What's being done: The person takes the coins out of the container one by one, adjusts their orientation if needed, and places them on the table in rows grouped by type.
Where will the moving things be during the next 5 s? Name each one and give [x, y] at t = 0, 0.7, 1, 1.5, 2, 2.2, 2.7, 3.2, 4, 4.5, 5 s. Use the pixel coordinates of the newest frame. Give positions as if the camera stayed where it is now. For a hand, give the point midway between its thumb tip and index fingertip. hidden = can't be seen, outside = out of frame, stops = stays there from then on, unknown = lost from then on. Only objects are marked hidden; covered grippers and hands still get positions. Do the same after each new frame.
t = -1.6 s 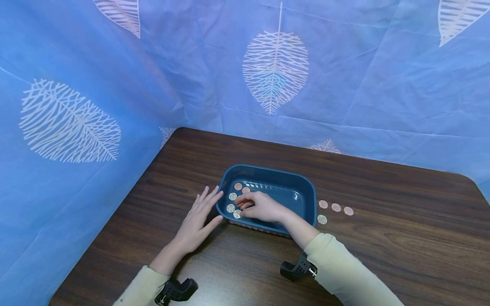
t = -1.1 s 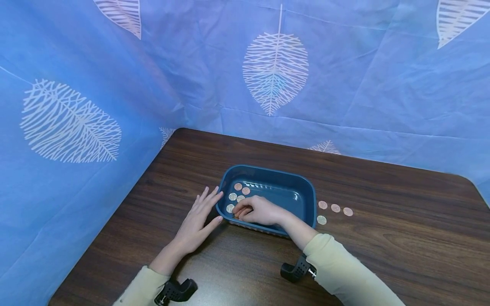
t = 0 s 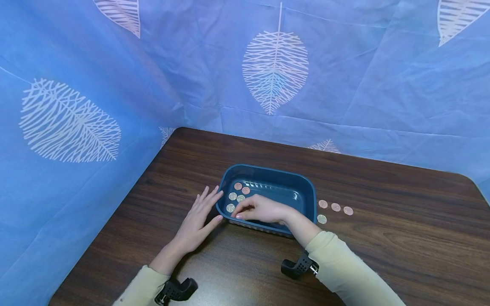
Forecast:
gold coin: hidden [234, 212] [238, 212] [270, 200] [321, 203] [332, 210] [334, 222] stops
right hand: [240, 216] [240, 215] [243, 208] [278, 197] [329, 200] [340, 206] [340, 218] [340, 218] [336, 204] [295, 190] [250, 193]

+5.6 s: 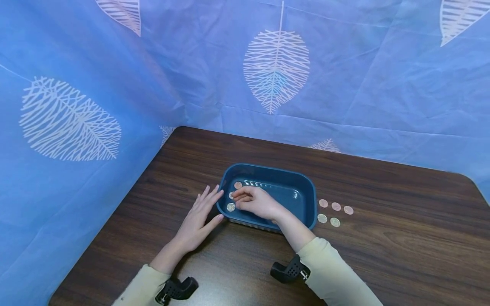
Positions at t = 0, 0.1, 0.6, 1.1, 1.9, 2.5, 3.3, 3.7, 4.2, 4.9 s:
gold coin: [230, 207] [230, 207] [230, 208] [230, 210] [230, 213] [232, 208] [299, 192] [334, 208] [348, 221] [347, 224]
right hand: [240, 200] [239, 201] [237, 205] [234, 212] [235, 212] [237, 207] [307, 191] [341, 204] [353, 219] [353, 222]

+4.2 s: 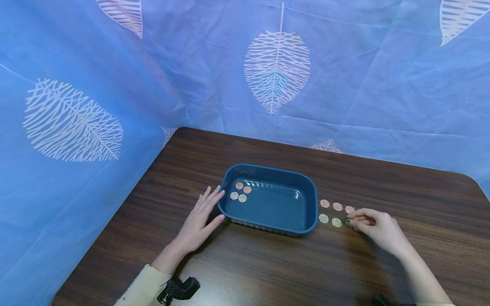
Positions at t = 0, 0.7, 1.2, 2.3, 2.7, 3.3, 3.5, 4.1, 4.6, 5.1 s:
gold coin: [242, 198] [242, 198] [242, 198] [242, 198] [242, 198] [242, 198] [242, 198] [239, 212] hidden hidden
right hand: [354, 220] [354, 223] [354, 220] [278, 187] [252, 188] [250, 194] [248, 197] [246, 208] [244, 215] [245, 218]

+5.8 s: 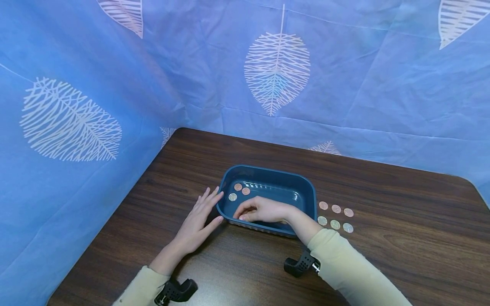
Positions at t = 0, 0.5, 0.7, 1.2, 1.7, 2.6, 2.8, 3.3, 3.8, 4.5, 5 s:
gold coin: hidden hidden [236, 218] [237, 220] [242, 211] [341, 203] [355, 214] [362, 228] [364, 230] stops
right hand: [243, 218] [241, 217] [242, 218] [243, 219] [247, 210] [346, 201] [359, 211] [365, 224] [365, 228] [366, 228] [353, 210]

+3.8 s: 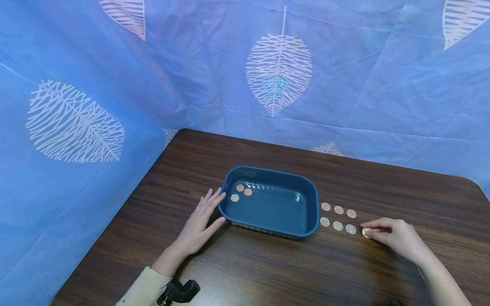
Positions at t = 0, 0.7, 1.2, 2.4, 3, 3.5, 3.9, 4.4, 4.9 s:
right hand: [368, 229] [369, 230] [355, 211] [254, 182] [251, 191] [251, 195] stops

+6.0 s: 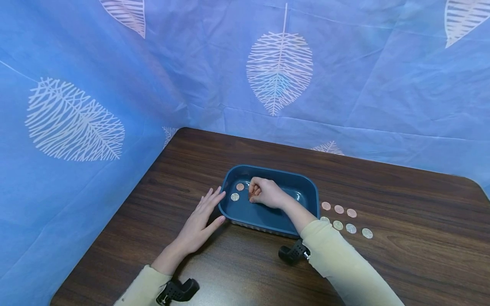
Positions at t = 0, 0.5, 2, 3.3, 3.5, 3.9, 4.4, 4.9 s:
copper coin: [252, 198] [251, 196] [364, 216] stops
right hand: [255, 197] [252, 195] [368, 212] [345, 192] [315, 184] [254, 182] [238, 197] [239, 198]

